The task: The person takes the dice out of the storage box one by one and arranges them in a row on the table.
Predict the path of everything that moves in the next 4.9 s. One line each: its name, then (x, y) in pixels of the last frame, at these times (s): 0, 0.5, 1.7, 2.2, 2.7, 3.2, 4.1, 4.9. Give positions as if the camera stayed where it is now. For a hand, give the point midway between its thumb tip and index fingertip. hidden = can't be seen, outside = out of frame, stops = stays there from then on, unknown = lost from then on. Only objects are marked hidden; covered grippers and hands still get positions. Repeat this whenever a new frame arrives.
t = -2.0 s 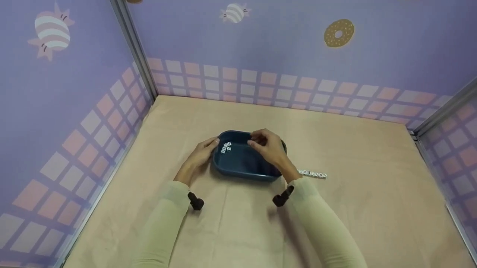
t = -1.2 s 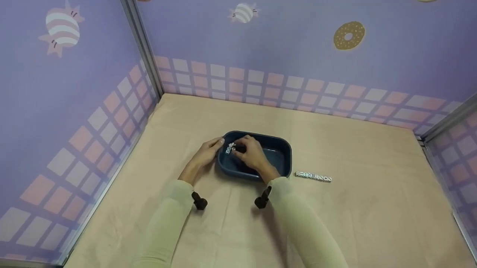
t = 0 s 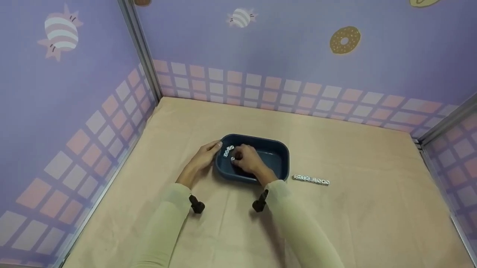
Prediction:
small white die: (233, 159) (233, 159) (323, 164) (333, 180) (331, 183) (330, 182) hidden (331, 183)
right hand: (230, 156) (232, 157) (318, 163) (329, 178) (326, 181) (325, 181) (282, 156) (229, 146)

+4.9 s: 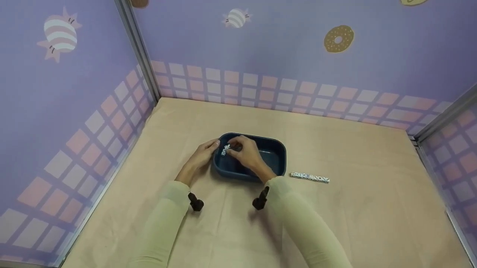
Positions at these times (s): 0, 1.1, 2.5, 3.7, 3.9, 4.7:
small white die: (224, 150) (225, 156) (236, 153) (327, 169) (333, 175) (331, 180)
right hand: (226, 144) (222, 155) (232, 150) (324, 167) (329, 174) (326, 179)

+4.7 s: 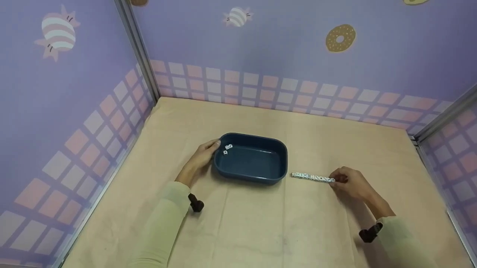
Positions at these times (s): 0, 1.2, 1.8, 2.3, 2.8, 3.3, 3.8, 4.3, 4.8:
right hand: (327, 179) (288, 152) (234, 146) (223, 146) (223, 151) (222, 151) (224, 153) stops

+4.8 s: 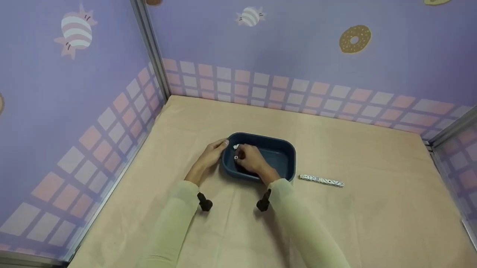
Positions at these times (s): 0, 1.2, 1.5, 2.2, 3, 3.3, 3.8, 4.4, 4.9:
small white die: (236, 157) (289, 149) (321, 157) (347, 184) stops
right hand: (233, 154) (285, 147) (317, 156) (343, 182) (339, 183) (326, 170) (277, 146) (241, 140) (235, 144)

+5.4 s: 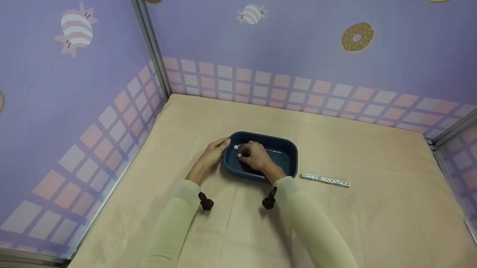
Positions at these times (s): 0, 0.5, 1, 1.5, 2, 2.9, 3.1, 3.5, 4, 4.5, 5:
small white die: (239, 155) (252, 158) (302, 155) (340, 166) (352, 183) stops
right hand: (237, 153) (250, 157) (297, 154) (337, 165) (350, 181) (346, 183) (345, 182) (327, 163) (278, 147) (244, 143) (233, 144)

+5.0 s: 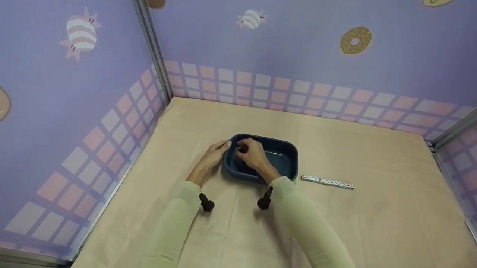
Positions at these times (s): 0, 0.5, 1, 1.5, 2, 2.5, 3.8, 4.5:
small white die: (238, 150) (240, 157) (251, 159) (298, 158) (346, 174) (357, 186) stops
right hand: (234, 146) (235, 152) (248, 156) (295, 155) (340, 171) (353, 182) (350, 185) (350, 184)

